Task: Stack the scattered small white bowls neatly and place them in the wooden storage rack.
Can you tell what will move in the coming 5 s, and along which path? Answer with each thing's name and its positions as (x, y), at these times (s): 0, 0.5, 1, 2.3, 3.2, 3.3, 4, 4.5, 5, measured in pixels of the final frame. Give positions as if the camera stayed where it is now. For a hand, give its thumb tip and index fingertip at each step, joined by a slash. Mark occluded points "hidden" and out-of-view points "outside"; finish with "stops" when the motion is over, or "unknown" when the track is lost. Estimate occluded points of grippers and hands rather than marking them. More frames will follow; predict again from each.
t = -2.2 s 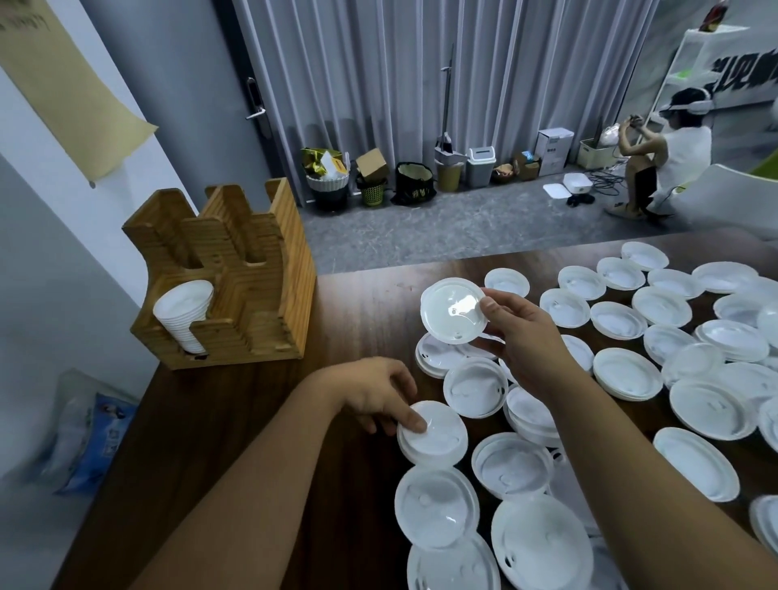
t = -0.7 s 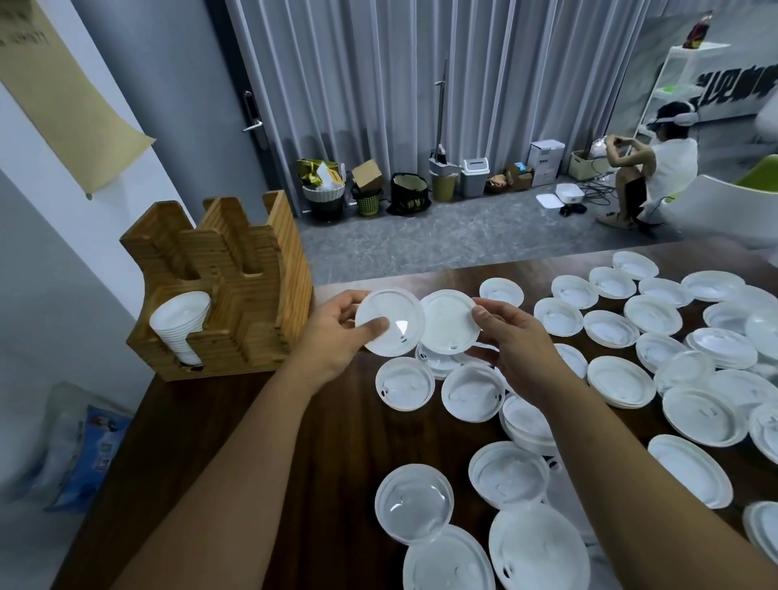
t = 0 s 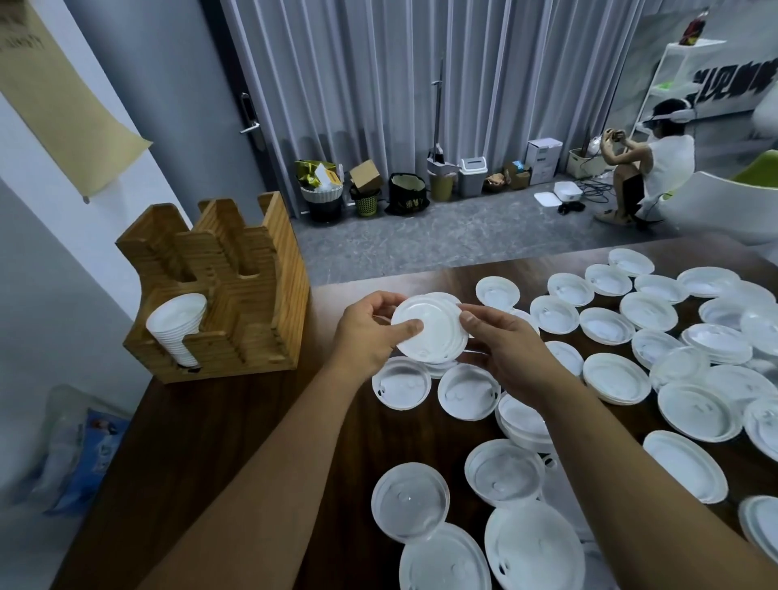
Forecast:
stack of small white bowls: (438, 328) (431, 331) (429, 334) (447, 329) (427, 331) (429, 329) (427, 344) (435, 356) (442, 347)
small white bowl: (401, 383) (401, 383) (401, 383) (391, 390) (424, 331) (426, 329) (424, 346) (434, 361) hidden
left hand: (420, 323)/(406, 301) (425, 323)/(405, 300) (431, 335)/(412, 306) (383, 380)/(381, 364) (406, 317)/(394, 317) (408, 316)/(395, 316) (416, 336)/(408, 312) (406, 339)/(406, 330) (414, 475)/(417, 461)
right hand: (464, 314)/(451, 307) (459, 319)/(445, 311) (459, 310)/(447, 311) (471, 312)/(468, 308) (454, 318)/(442, 306) (456, 325)/(445, 309) (455, 338)/(444, 322) (464, 343)/(456, 332) (474, 334)/(465, 323)

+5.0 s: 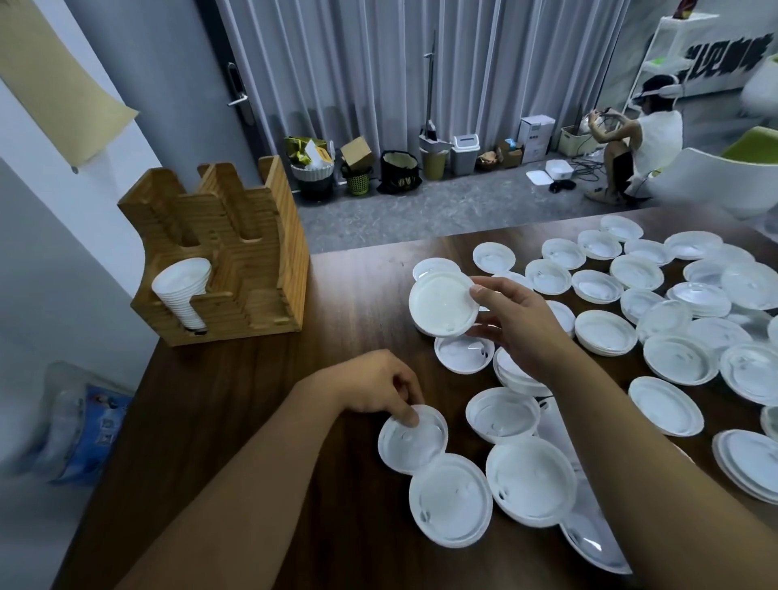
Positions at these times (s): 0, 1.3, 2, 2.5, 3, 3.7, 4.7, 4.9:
stack of small white bowls: (444, 303) (433, 305) (433, 295) (452, 293) (452, 286) (445, 294) (439, 296) (435, 290)
small white bowl: (412, 439) (429, 301) (434, 294) hidden hidden hidden hidden hidden
small white bowl: (450, 500) (450, 500) (450, 500) (450, 500) (440, 483) (409, 385) (429, 291) (435, 287)
left hand: (419, 420)/(421, 408) (428, 276)/(421, 267) (431, 285)/(419, 269) (410, 336)/(407, 344) (441, 448)/(439, 436) (395, 367)/(404, 359) (415, 293)/(416, 259) (425, 283)/(416, 254)
right hand: (474, 289)/(465, 280) (461, 285)/(446, 276) (459, 302)/(452, 277) (477, 288)/(473, 275) (476, 279)/(476, 271) (468, 283)/(467, 275) (465, 284)/(454, 277) (467, 274)/(450, 272)

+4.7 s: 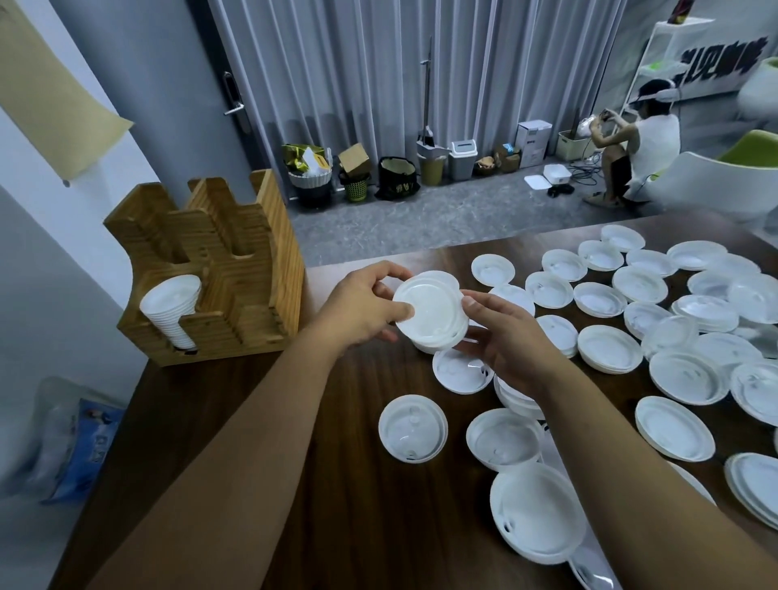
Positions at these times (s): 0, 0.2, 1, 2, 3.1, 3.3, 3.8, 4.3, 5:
stack of small white bowls: (436, 314) (432, 308) (432, 298) (425, 315) (364, 315) (332, 317) (243, 310) (149, 261) (163, 277)
small white bowl: (412, 428) (412, 428) (412, 428) (414, 300) (353, 315) hidden hidden hidden hidden
left hand: (412, 312)/(411, 277) (422, 300)/(412, 271) (427, 289)/(416, 277) (395, 290)/(380, 284) (356, 308)/(336, 285) (326, 315)/(313, 285) (228, 294)/(222, 279) (109, 262)/(107, 241) (119, 273)/(136, 267)
right hand: (463, 302)/(452, 294) (465, 291)/(448, 289) (457, 302)/(451, 286) (450, 305)/(441, 295) (397, 301)/(381, 295) (365, 307)/(356, 299) (273, 300)/(266, 290) (179, 252)/(186, 248) (179, 256)/(196, 262)

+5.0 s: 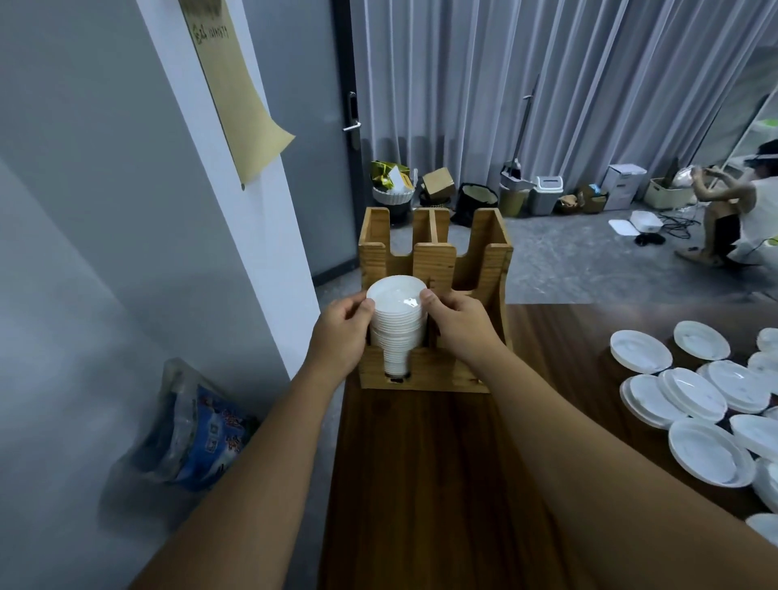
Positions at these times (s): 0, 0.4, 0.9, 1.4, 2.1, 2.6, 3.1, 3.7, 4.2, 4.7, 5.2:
stack of small white bowls: (397, 304) (397, 309) (394, 308) (398, 307) (396, 306) (398, 307) (394, 307) (398, 312) (410, 313) (402, 316) (402, 316)
left hand: (366, 296)/(367, 290) (372, 302)/(369, 285) (370, 301)/(368, 282) (402, 339)/(397, 305) (383, 331)/(390, 305) (399, 330)/(400, 305) (383, 328)/(385, 299) (384, 327)/(386, 320) (423, 329)/(430, 318) (604, 346)/(623, 335) (669, 404)/(634, 391)
right hand: (424, 288)/(421, 292) (428, 292)/(423, 291) (426, 290)/(420, 288) (411, 345)/(429, 306) (408, 339)/(429, 298) (408, 339)/(428, 299) (416, 343)/(433, 303) (428, 347)/(445, 315) (474, 356)/(481, 332) (696, 393)/(695, 372) (738, 396)/(727, 376)

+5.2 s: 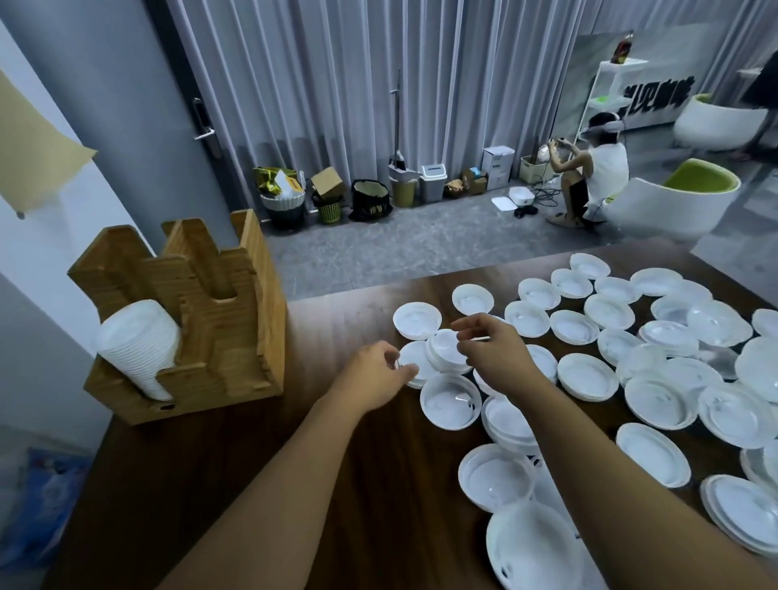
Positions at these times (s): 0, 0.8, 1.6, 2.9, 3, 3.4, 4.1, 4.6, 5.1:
small stack of white bowls: (447, 349) (452, 340) (462, 324) (452, 324) (453, 324) (454, 319) (483, 305) (477, 309) (470, 306)
small white bowl: (417, 362) (422, 364) (406, 360) (453, 324) (455, 322) (457, 317) hidden hidden hidden
small white bowl: (417, 320) (417, 320) (417, 320) hidden hidden hidden (414, 331) (405, 357) (420, 302)
left hand: (418, 365)/(399, 360) (402, 319)/(401, 321) (429, 382)/(415, 369) (445, 317)/(427, 305) (444, 318)/(426, 303) (451, 321)/(433, 295) (401, 332)/(397, 331) (396, 356)/(403, 330) (403, 308)/(399, 331)
right hand: (464, 347)/(452, 330) (480, 313)/(467, 317) (491, 303)/(482, 306) (482, 300)/(465, 299) (480, 303)/(465, 300) (483, 310)/(473, 304) (511, 300)/(507, 294) (505, 299)/(499, 294) (498, 299)/(492, 293)

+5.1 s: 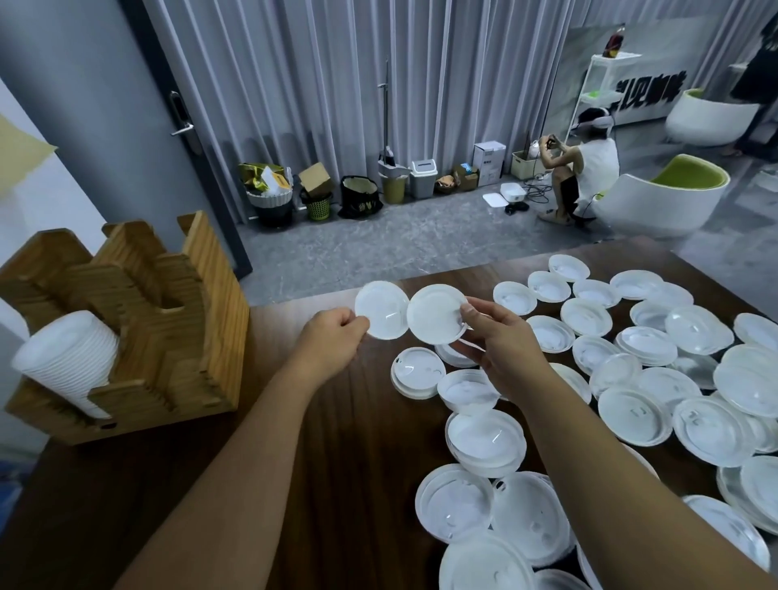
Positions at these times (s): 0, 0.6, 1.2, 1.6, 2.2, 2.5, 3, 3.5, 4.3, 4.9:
small stack of white bowls: (438, 314) (425, 319) (423, 322) (447, 308) (449, 313) (449, 316) (433, 327) (432, 322) (481, 295) (501, 302)
small white bowl: (382, 310) (419, 318) (422, 322) hidden hidden hidden hidden hidden hidden hidden
small white bowl: (417, 371) (417, 371) (417, 371) (418, 372) (392, 348) (370, 349) (409, 315) (430, 323) hidden hidden
small white bowl: (468, 391) (468, 391) (468, 391) (468, 391) (468, 391) (468, 391) (468, 391) (468, 391) (468, 391) (430, 381)
left hand: (363, 318)/(359, 342) (395, 327)/(384, 344) (401, 330)/(385, 323) (400, 369)/(415, 348) (403, 355)/(391, 333) (360, 318)/(363, 334) (394, 301)/(384, 297) (413, 308)/(396, 310) (431, 283)/(425, 287) (417, 369)/(418, 349)
right hand: (464, 308)/(459, 301) (457, 308)/(437, 305) (451, 310)/(439, 306) (474, 305)/(468, 300) (475, 309)/(469, 303) (476, 312)/(470, 307) (455, 317)/(450, 309) (461, 311)/(446, 308) (507, 298)/(503, 291) (527, 303)/(527, 296)

